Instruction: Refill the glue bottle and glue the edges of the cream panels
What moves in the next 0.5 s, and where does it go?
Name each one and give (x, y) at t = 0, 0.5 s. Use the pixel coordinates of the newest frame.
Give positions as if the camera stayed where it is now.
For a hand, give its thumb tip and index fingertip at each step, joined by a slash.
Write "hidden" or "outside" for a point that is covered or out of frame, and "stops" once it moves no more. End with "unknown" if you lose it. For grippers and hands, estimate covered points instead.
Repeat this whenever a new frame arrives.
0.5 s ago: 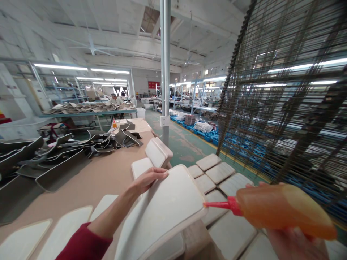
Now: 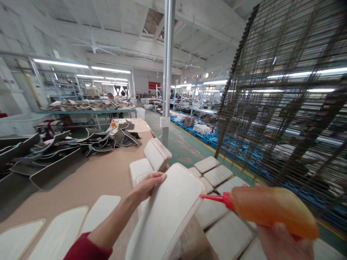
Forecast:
amber glue bottle with red nozzle: (267, 207) (250, 194)
right hand: (268, 216)/(270, 196) (252, 199)/(255, 182)

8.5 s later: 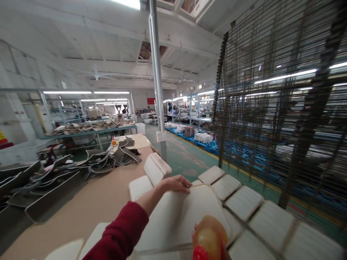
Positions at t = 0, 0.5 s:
cream rounded rectangular panel: (179, 219) (154, 232)
left hand: (191, 196)/(192, 193) (168, 203)/(168, 203)

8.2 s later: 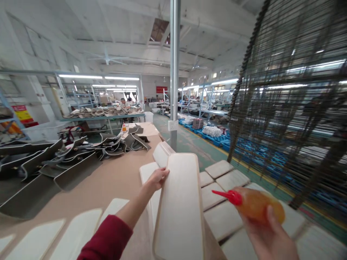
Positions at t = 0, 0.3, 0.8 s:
amber glue bottle with red nozzle: (256, 206) (257, 191) outside
cream rounded rectangular panel: (179, 206) (189, 208) (193, 202)
left hand: (173, 170)/(172, 169) (183, 176)/(182, 171) (185, 169)/(183, 165)
right hand: (266, 203)/(254, 196) (263, 192)/(267, 183) outside

